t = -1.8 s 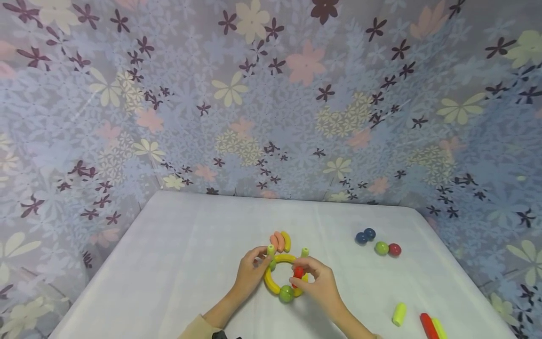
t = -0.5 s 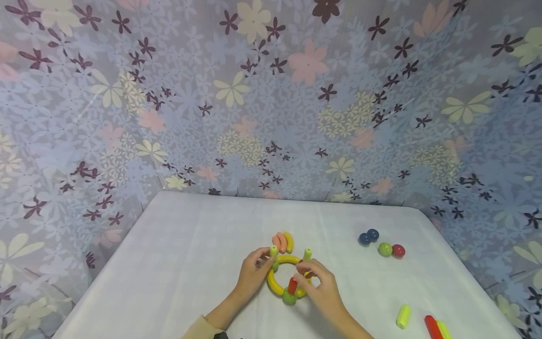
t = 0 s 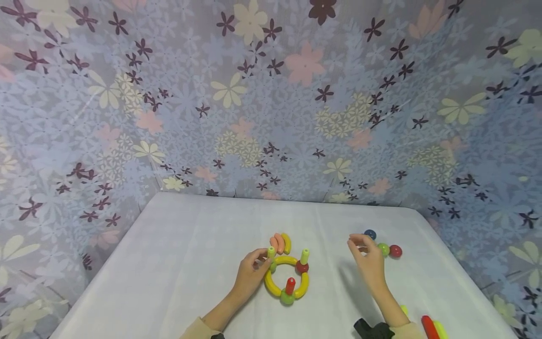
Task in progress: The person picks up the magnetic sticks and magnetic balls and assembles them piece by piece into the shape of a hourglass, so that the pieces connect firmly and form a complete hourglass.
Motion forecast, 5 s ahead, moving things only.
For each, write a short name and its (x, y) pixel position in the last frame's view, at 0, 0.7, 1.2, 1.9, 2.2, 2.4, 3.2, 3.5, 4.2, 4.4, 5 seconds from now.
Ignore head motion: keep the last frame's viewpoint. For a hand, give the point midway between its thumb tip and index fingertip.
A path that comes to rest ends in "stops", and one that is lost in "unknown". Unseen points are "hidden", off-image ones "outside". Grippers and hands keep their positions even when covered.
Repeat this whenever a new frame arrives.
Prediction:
red magnetic stick: (290, 286) (290, 286) (290, 286) (290, 286) (290, 286) (290, 286) (290, 288) (289, 286) (294, 282) (297, 280) (306, 276)
green magnetic ball: (383, 250) (383, 249) (379, 250) (338, 242) (311, 256) (301, 265) (292, 274) (292, 271) (290, 265) (292, 264) (297, 266)
left hand: (279, 254) (279, 255) (279, 255) (279, 255) (279, 255) (279, 255) (280, 255) (282, 256) (288, 267) (289, 270) (292, 279)
right hand: (355, 238) (386, 240) (381, 247) (341, 239) (316, 253) (305, 262) (297, 271) (297, 272) (298, 266) (301, 266) (304, 266)

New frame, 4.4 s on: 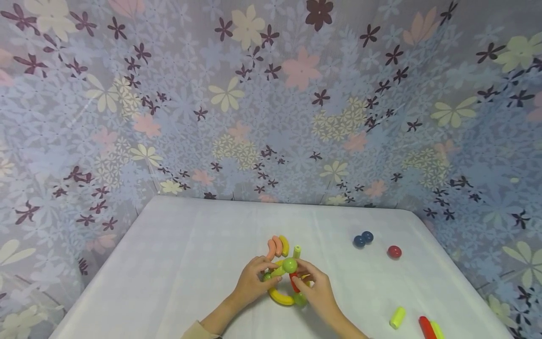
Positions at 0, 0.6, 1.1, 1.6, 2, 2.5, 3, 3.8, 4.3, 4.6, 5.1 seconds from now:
red magnetic stick: (296, 282) (304, 278) (308, 280) (307, 277) (305, 268) (303, 265) hidden hidden hidden hidden hidden
green magnetic ball: (290, 266) (295, 268) (299, 273) (299, 271) (296, 265) stops
lime green magnetic stick: (397, 317) (397, 317) (397, 317) (397, 317) (397, 317) (397, 317) (397, 317) (397, 317) (395, 315) (385, 302) (334, 251)
left hand: (288, 272) (291, 281) (285, 264) (293, 259) (292, 262) stops
right hand: (299, 267) (302, 268) (302, 272) (309, 271) (308, 265) (305, 261) (308, 257) (389, 279) (395, 304) (388, 290) (339, 246)

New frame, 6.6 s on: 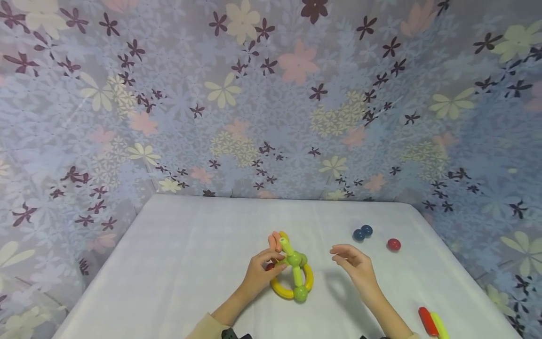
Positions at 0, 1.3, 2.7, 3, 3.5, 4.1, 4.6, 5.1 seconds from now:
lime green magnetic stick: (440, 326) (438, 316) (314, 235) (302, 240) (298, 243) stops
right hand: (340, 251) (438, 303) (318, 225) (306, 230) (302, 234) (349, 220) (361, 227) (357, 234)

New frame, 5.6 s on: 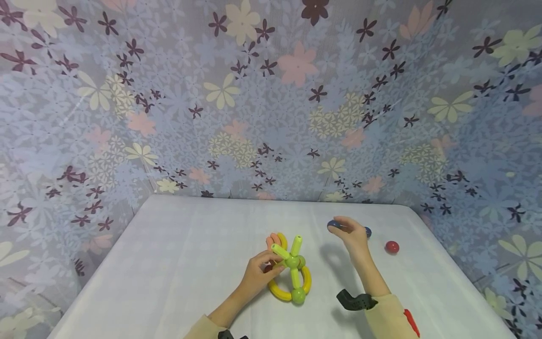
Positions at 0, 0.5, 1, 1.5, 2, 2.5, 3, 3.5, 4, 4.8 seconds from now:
dark blue magnetic ball: (334, 225) (283, 224) (271, 239) (276, 237) stops
dark blue magnetic ball: (367, 233) (367, 233) (367, 233) (367, 233) (367, 233) (367, 233) (366, 232) (365, 231) (335, 217) (306, 230)
right hand: (338, 221) (288, 221) (273, 235) (276, 234) (284, 227) (338, 209) (365, 217) (367, 228) (340, 213) (308, 225)

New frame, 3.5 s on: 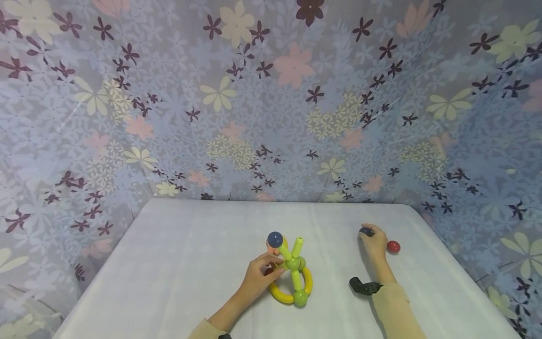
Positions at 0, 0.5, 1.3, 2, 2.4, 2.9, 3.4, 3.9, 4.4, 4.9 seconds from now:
lime green magnetic stick: (285, 252) (284, 252) (284, 252) (276, 259) (280, 259) (284, 250) stops
dark blue magnetic ball: (274, 239) (275, 239) (275, 240) (257, 257) (261, 254) (276, 237) (275, 238) (276, 242) (272, 240) (272, 239)
dark blue magnetic ball: (365, 232) (334, 217) (305, 231) (301, 232) stops
left hand: (291, 265) (291, 266) (291, 266) (282, 254) (283, 252) (293, 248) (295, 250) (293, 253) (288, 244) (281, 236)
right hand: (368, 228) (340, 213) (307, 226) (305, 228) (305, 229) (306, 229) (311, 217) (293, 235) (290, 240) (297, 238)

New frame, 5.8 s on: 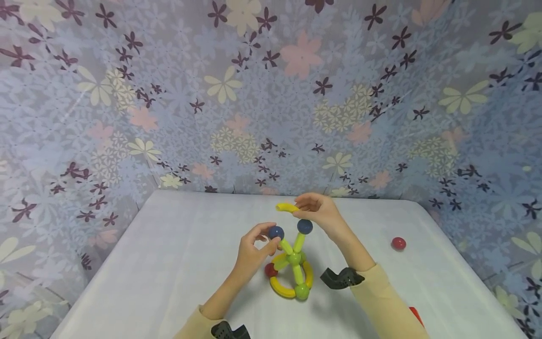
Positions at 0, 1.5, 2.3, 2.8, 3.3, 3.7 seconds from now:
yellow magnetic ring assembly with balls and green sticks: (290, 276) (292, 279) (297, 285) stops
lime green magnetic stick: (286, 247) (287, 251) (293, 259) stops
dark blue magnetic ball: (276, 234) (275, 240) (283, 251) stops
curved yellow magnetic stick: (288, 207) (290, 224) stops
red magnetic stick: (418, 316) (418, 316) (418, 316) (407, 313) (351, 266) (318, 253)
left hand: (285, 231) (286, 235) (296, 245) (295, 244) (289, 242) (289, 241)
right hand: (301, 206) (321, 212) (415, 292) (406, 293) (358, 252) (324, 242)

